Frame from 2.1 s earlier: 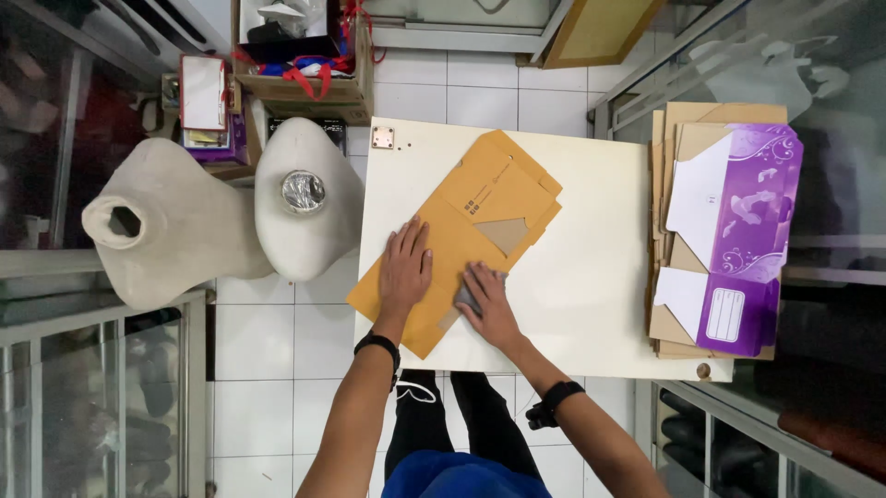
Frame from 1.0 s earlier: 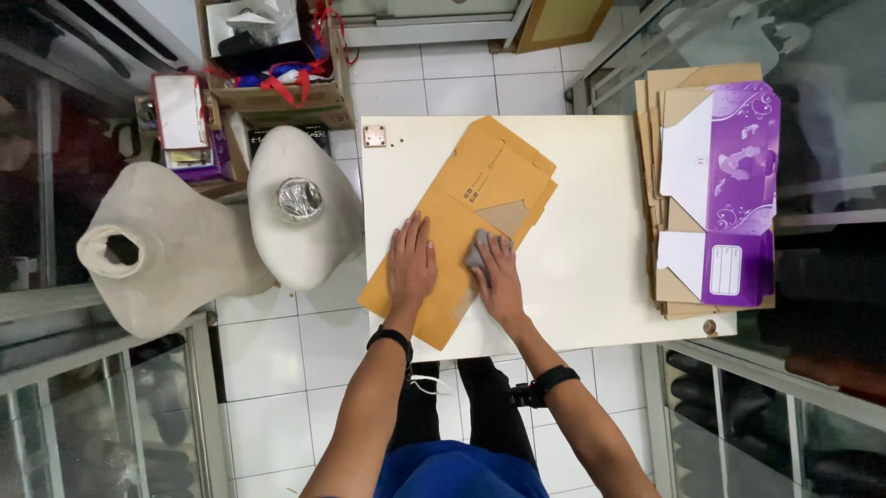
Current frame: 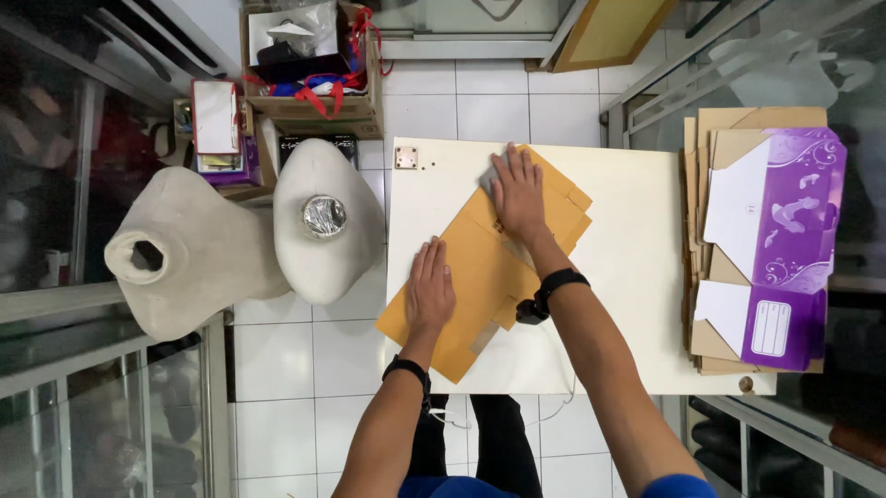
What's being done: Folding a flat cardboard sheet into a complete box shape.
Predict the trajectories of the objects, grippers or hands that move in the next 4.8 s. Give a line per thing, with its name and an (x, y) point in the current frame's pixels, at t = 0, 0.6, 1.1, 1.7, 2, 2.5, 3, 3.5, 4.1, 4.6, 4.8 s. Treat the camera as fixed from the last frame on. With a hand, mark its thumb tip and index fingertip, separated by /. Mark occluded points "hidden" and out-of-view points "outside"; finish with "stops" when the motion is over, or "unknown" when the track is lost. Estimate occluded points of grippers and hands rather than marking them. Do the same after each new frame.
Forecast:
gray cloth: (501, 180) (487, 289) (518, 245) (540, 255) (521, 273) (533, 255) (537, 228) (492, 215) (526, 170) (523, 228) (526, 242)
left hand: (445, 268)/(440, 242) (453, 272)/(445, 246) (469, 279)/(460, 246) (467, 281)/(475, 250) (486, 273)/(468, 234) (485, 265)/(477, 232) (484, 259)/(472, 227) (475, 255)/(467, 225) stops
right hand: (493, 184)/(492, 157) (470, 300)/(483, 266) (500, 244)/(522, 216) (517, 262)/(534, 233) (503, 276)/(525, 250) (517, 258)/(541, 231) (519, 247)/(511, 221) (481, 223)/(484, 190) (513, 168)/(524, 140) (513, 230)/(527, 203) (512, 247)/(528, 217)

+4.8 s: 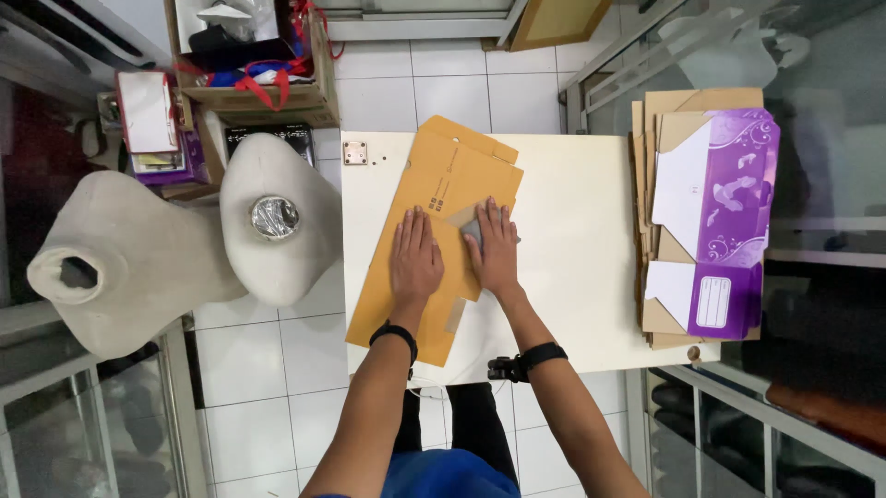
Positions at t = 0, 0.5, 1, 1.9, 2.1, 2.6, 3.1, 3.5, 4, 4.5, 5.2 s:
orange and brown flat cardboard box: (436, 239) (437, 255) (439, 277) (467, 264) (488, 267) (506, 261) (504, 261) (508, 247) (503, 239) (499, 231) (511, 233)
gray cloth: (482, 230) (503, 306) (492, 309) (516, 292) (564, 299) (557, 310) (546, 289) (522, 295) (523, 195) (451, 154) (515, 278)
left hand: (433, 240)/(423, 213) (455, 273)/(423, 226) (427, 315)/(383, 277) (517, 308)/(503, 266) (514, 308)/(504, 277) (484, 306)/(454, 282) (471, 314)/(457, 288) (491, 278)/(478, 249) (490, 265)/(472, 233) (483, 259)/(467, 230) (483, 264)/(453, 238)
right hand: (468, 236)/(481, 205) (486, 309)/(507, 277) (496, 311)/(500, 284) (513, 281)/(514, 239) (563, 285)/(564, 255) (550, 299)/(568, 270) (538, 296)/(550, 268) (515, 306)/(523, 273) (513, 207)/(523, 172) (443, 174)/(433, 139) (509, 300)/(501, 268)

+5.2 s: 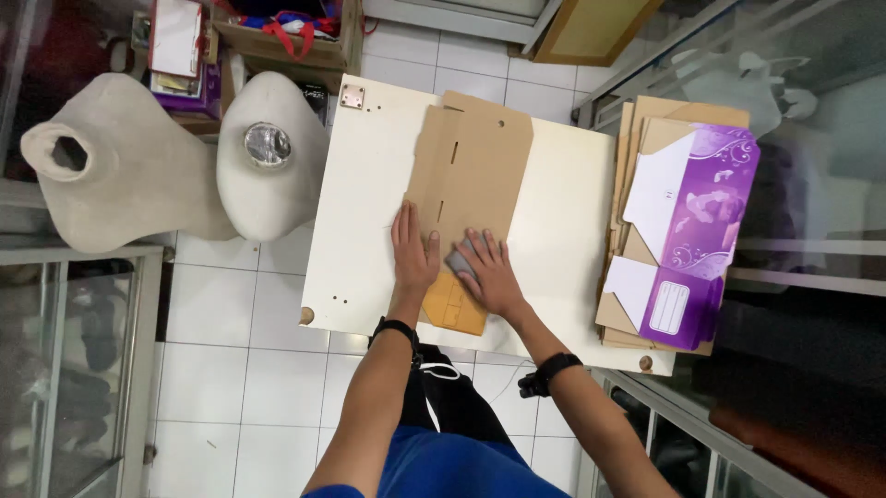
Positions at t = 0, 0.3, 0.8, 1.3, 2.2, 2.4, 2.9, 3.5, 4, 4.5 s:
orange and brown flat cardboard box: (467, 210) (465, 222) (452, 231) (470, 246) (510, 242) (485, 232) (482, 209) stops
gray cloth: (467, 256) (510, 265) (483, 278) (544, 286) (590, 298) (538, 276) (514, 260) (488, 165) (493, 150) (483, 252)
left hand: (436, 234)/(412, 206) (438, 247)/(416, 216) (416, 262)/(394, 232) (436, 258)/(425, 235) (489, 306)/(494, 267) (473, 304)/(480, 263) (465, 221)/(467, 193) (460, 213)/(458, 185) stops
right hand: (457, 276)/(455, 245) (500, 273)/(513, 245) (463, 305)/(461, 273) (534, 296)/(541, 264) (587, 300)/(609, 276) (523, 290)/(528, 266) (508, 262)/(517, 236) (481, 155)/(487, 131) (486, 141)/(492, 117) (475, 249)/(480, 221)

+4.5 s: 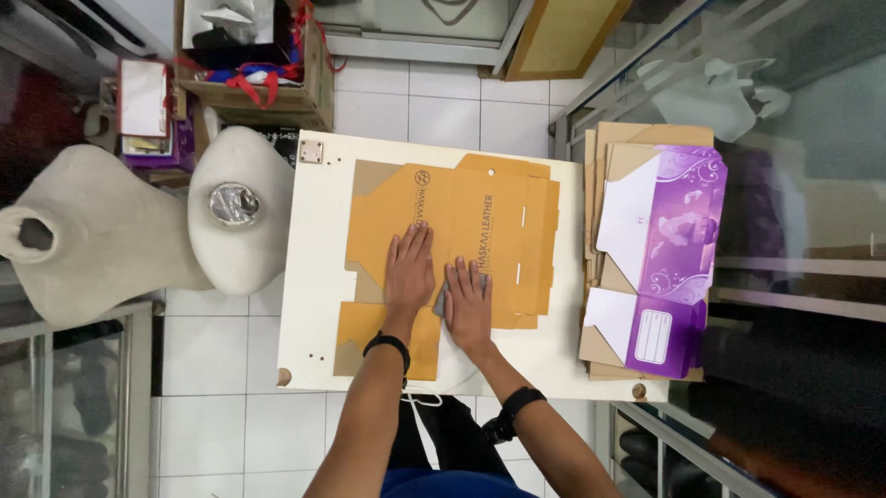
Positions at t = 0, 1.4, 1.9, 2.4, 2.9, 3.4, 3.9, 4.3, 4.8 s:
orange and brown flat cardboard box: (448, 250) (447, 241) (450, 239) (445, 240) (445, 241) (442, 239) (441, 241) (438, 238) (439, 232)
gray cloth: (455, 295) (483, 300) (522, 296) (524, 273) (520, 173) (444, 166) (499, 165) (510, 175) (438, 169)
left hand: (430, 257)/(429, 229) (440, 252)/(429, 223) (449, 250)/(442, 222) (472, 251)/(464, 217) (474, 254)/(471, 221) (458, 245)/(442, 216) (452, 239)/(436, 211) (411, 235)/(409, 209) (406, 230)/(394, 202)
right hand: (448, 292)/(450, 263) (473, 300)/(475, 270) (519, 286)/(531, 262) (502, 267)/(535, 246) (502, 159)/(531, 140) (423, 162)/(437, 132) (481, 153)/(498, 131) (493, 170)/(510, 143) (415, 166)/(427, 136)

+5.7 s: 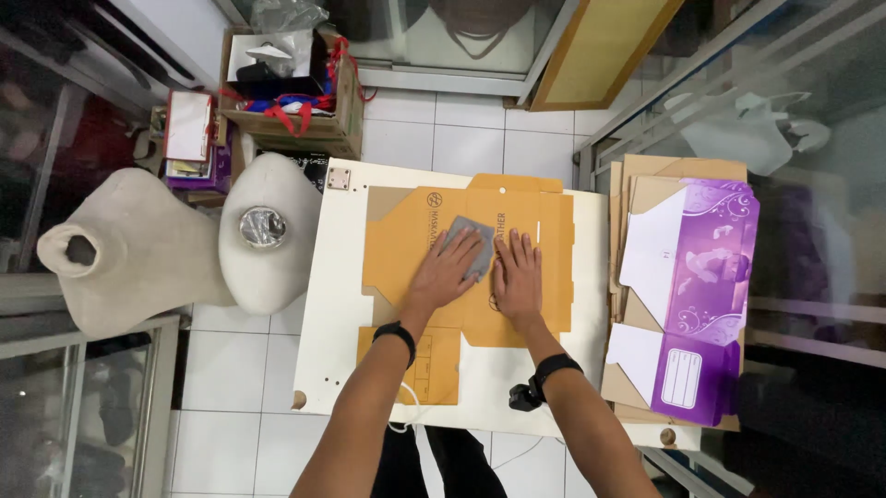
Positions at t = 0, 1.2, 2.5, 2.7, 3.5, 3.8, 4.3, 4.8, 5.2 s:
gray cloth: (468, 245) (467, 225) (339, 241) (412, 253) (376, 270) (453, 276) (342, 240) (451, 307) (340, 267)
left hand: (477, 275)/(478, 241) (485, 251)/(479, 217) (370, 261)/(359, 229) (439, 294)/(439, 257) (405, 294)/(389, 261) (466, 310)/(472, 277) (375, 262)/(361, 229) (464, 341)/(467, 308) (370, 288)/(356, 256)
right hand: (498, 262)/(499, 237) (499, 260)/(501, 233) (489, 272)/(484, 245) (491, 272)/(500, 245) (477, 299)/(497, 271) (484, 308)/(484, 280) (494, 295)/(495, 267) stops

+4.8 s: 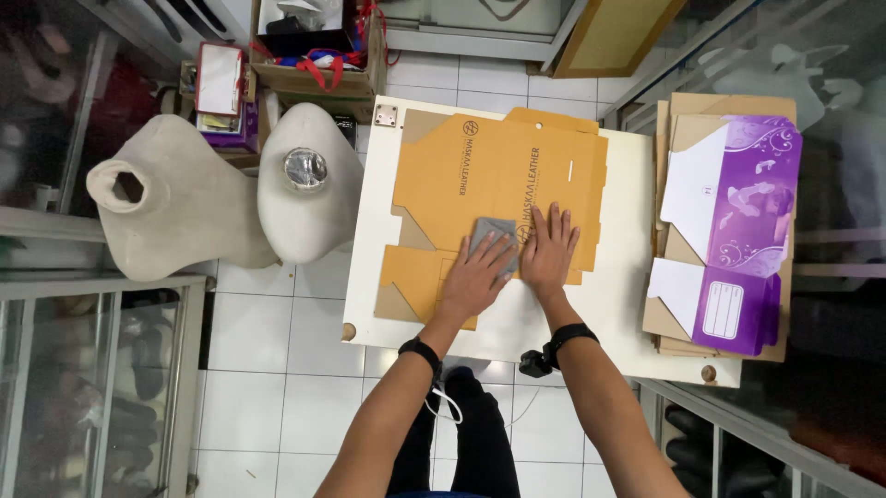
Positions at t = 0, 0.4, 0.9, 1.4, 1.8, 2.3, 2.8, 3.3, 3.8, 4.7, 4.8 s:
orange and brown flat cardboard box: (496, 202) (502, 198) (498, 173) (497, 168) (500, 170) (498, 168) (499, 168) (498, 165) (496, 167) (501, 163) (504, 161)
gray cloth: (494, 243) (386, 205) (385, 193) (473, 210) (475, 212) (387, 213) (476, 236) (378, 228) (465, 244) (459, 252) (427, 254)
left hand: (507, 276)/(510, 245) (416, 226)/(402, 195) (414, 213)/(388, 186) (492, 236)/(480, 214) (496, 238)/(490, 204) (410, 233)/(399, 201) (493, 265)/(494, 234) (402, 247)/(391, 219) (484, 273)/(485, 239) (477, 282)/(480, 249) (446, 283)/(446, 250)
right hand: (534, 233)/(536, 207) (536, 232)/(541, 204) (535, 204)/(541, 177) (535, 202)/(541, 173) (498, 236)/(502, 208) (498, 235)/(503, 207) stops

